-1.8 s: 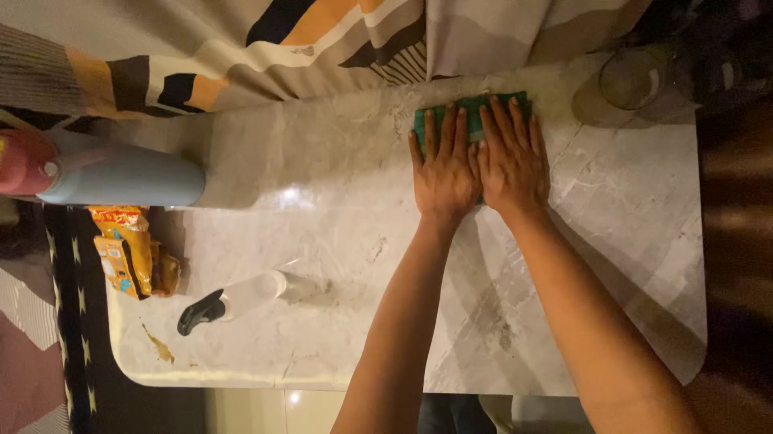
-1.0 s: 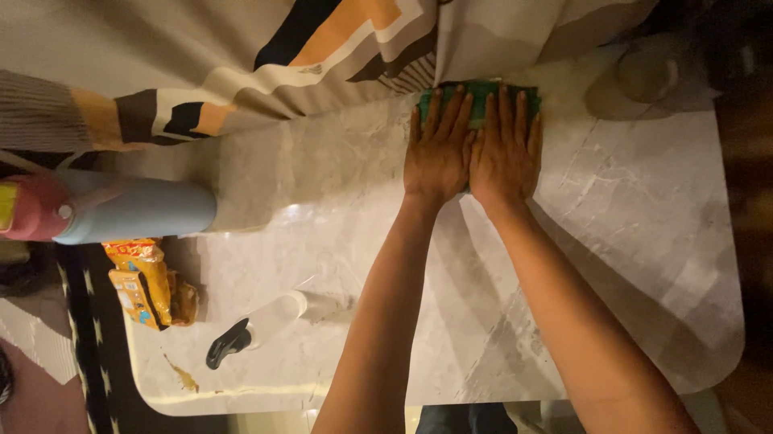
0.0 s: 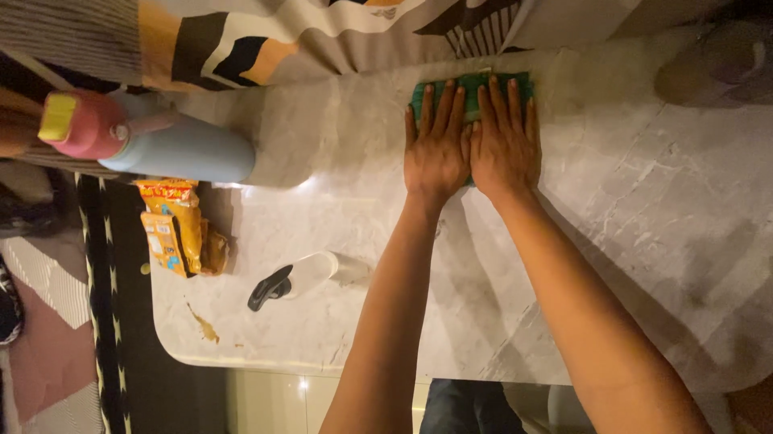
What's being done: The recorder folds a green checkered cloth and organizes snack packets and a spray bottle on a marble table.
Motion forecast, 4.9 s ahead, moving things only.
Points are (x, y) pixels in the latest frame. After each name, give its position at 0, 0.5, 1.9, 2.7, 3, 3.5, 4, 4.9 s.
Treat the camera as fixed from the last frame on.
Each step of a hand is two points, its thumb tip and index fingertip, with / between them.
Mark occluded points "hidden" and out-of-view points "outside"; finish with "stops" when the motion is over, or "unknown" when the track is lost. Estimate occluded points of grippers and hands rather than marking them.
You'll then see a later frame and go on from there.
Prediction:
green checkered cloth: (471, 106) (454, 165) (450, 180) (446, 112) (441, 99) (441, 96) (450, 133) (444, 225)
left hand: (471, 125)/(459, 88) (455, 183)/(440, 148) (452, 199)/(434, 163) (448, 128)/(432, 97) (444, 112)/(427, 81) (444, 111)/(426, 79) (450, 150)/(438, 114) (446, 243)/(430, 209)
right hand: (474, 125)/(486, 85) (459, 183)/(468, 146) (456, 197)/(461, 157) (452, 127)/(458, 91) (448, 114)/(453, 77) (447, 110)/(452, 75) (454, 150)/(463, 113) (451, 242)/(456, 207)

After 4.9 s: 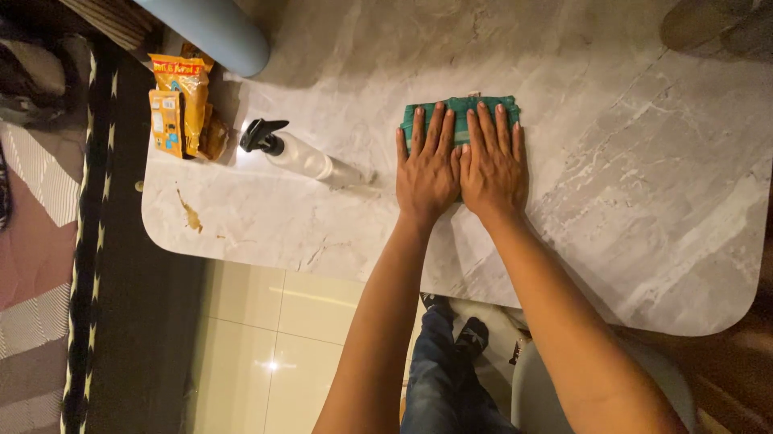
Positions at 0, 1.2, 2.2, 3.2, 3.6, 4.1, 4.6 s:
green checkered cloth: (460, 128) (456, 220) (453, 168) (451, 147) (455, 202) (456, 195) (462, 135)
left hand: (460, 146)/(448, 110) (455, 241)/(443, 201) (449, 185)/(441, 149) (450, 166)/(437, 131) (454, 222)/(441, 188) (454, 213)/(440, 179) (460, 154)/(448, 118)
right hand: (465, 146)/(474, 111) (462, 239)/(470, 201) (458, 185)/(465, 148) (458, 166)/(465, 128) (460, 222)/(469, 184) (461, 213)/(470, 175) (467, 152)/(476, 115)

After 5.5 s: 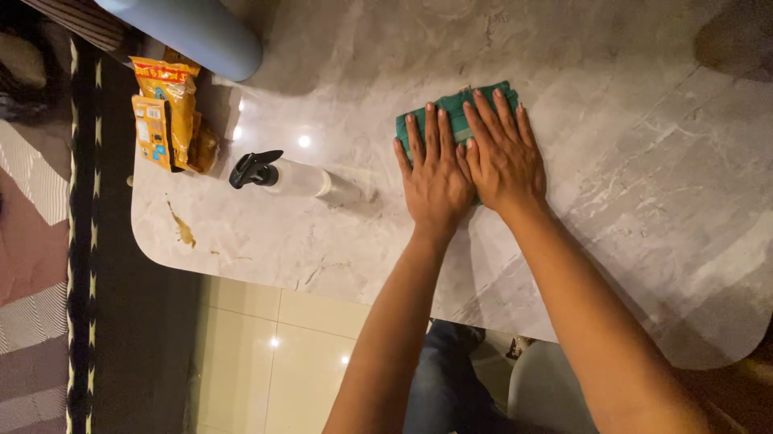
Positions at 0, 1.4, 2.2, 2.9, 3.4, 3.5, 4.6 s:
green checkered cloth: (459, 123) (511, 16) (566, 119) (503, 221) (477, 269) (471, 281) (446, 392)
left hand: (462, 145)/(439, 111) (516, 35)/outside (558, 136)/(564, 88) (493, 238)/(499, 194) (471, 285)/(471, 241) (467, 294)/(466, 248) (396, 376)/(416, 330)
right hand: (470, 140)/(471, 99) (519, 31)/outside (563, 137)/(594, 99) (497, 236)/(526, 205) (476, 285)/(502, 250) (472, 291)/(496, 257) (483, 424)/(512, 387)

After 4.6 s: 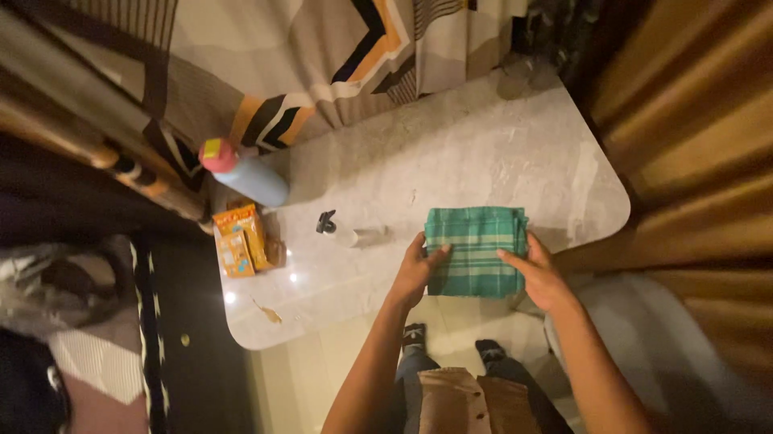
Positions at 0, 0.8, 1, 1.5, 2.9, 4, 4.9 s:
green checkered cloth: (475, 251) (476, 297) (475, 326) (473, 402) (333, 402) outside (174, 306)
left hand: (447, 246)/(443, 232) (448, 281)/(453, 255) (444, 309)/(450, 280) (437, 379)/(444, 341) (296, 370)/(328, 322) (211, 417)/(248, 372) (142, 279)/(178, 244)
right hand: (500, 253)/(503, 235) (507, 322)/(521, 300) (507, 353)/(521, 330) outside/(525, 410) outside outside (168, 345)/(218, 334)

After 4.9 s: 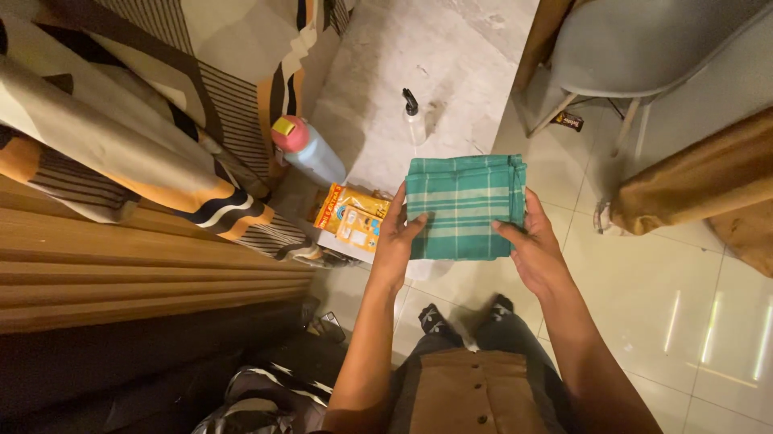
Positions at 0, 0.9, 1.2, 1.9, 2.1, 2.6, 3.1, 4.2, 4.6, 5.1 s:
green checkered cloth: (464, 207) (440, 163) (438, 168) (420, 177) (418, 178) (405, 179) (382, 190) (324, 202) (330, 228) (330, 219)
strip of orange sachets: (359, 228) (359, 228) (359, 228) (359, 228) (359, 228) (359, 228) (359, 228) (359, 228) (359, 228) (376, 220)
yellow and red snack packet: (355, 203) (355, 203) (355, 203) (355, 203) (355, 203) (355, 203) (355, 203) (355, 203) (379, 211) (413, 238)
left hand: (424, 218)/(409, 183) (411, 191)/(389, 165) (411, 193)/(399, 169) (405, 192)/(393, 174) (405, 190)/(407, 186) (390, 190)/(393, 182) (381, 197)/(388, 183) (340, 206)/(341, 203) (333, 227)/(325, 245) (346, 223)/(334, 223)
right hand: (495, 226)/(510, 183) (472, 184)/(473, 152) (469, 187)/(473, 160) (448, 193)/(460, 174) (445, 195)/(454, 171) (441, 195)/(459, 169) (408, 197)/(428, 179) (380, 208)/(385, 199) (382, 225)/(392, 198) (378, 241)/(388, 208)

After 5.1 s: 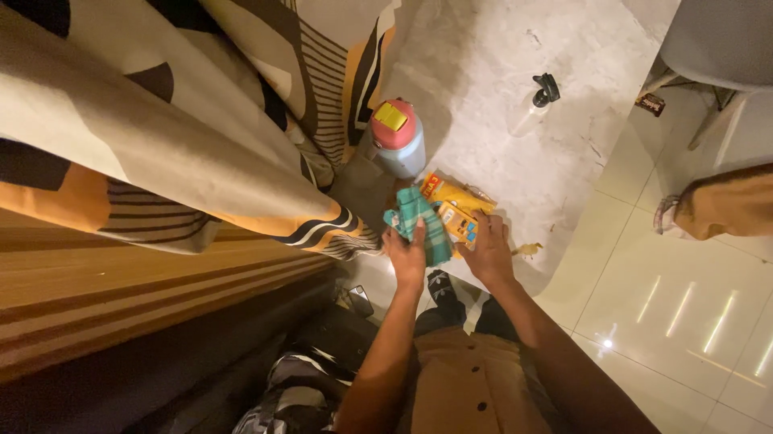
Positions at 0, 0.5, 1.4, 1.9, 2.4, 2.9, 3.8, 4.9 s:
green checkered cloth: (419, 224) (413, 217) (414, 213) (422, 200) stops
strip of orange sachets: (458, 224) (456, 220) (501, 198) (535, 198) (598, 195) (739, 203) (761, 129) outside
left hand: (423, 223)/(403, 220) (406, 214)/(400, 212) (415, 217)/(391, 220) (432, 217)/(399, 201) (495, 176)/(499, 154) (679, 205)/(656, 127) (632, 152)/(581, 94) (717, 70)/(694, 75)
right hand: (458, 248)/(475, 212) (473, 229)/(480, 222) (525, 201)/(531, 194) (560, 196)/(570, 186) (600, 173)/(610, 161) (607, 166)/(635, 135) (644, 126)/(637, 93) (691, 151)/(659, 137)

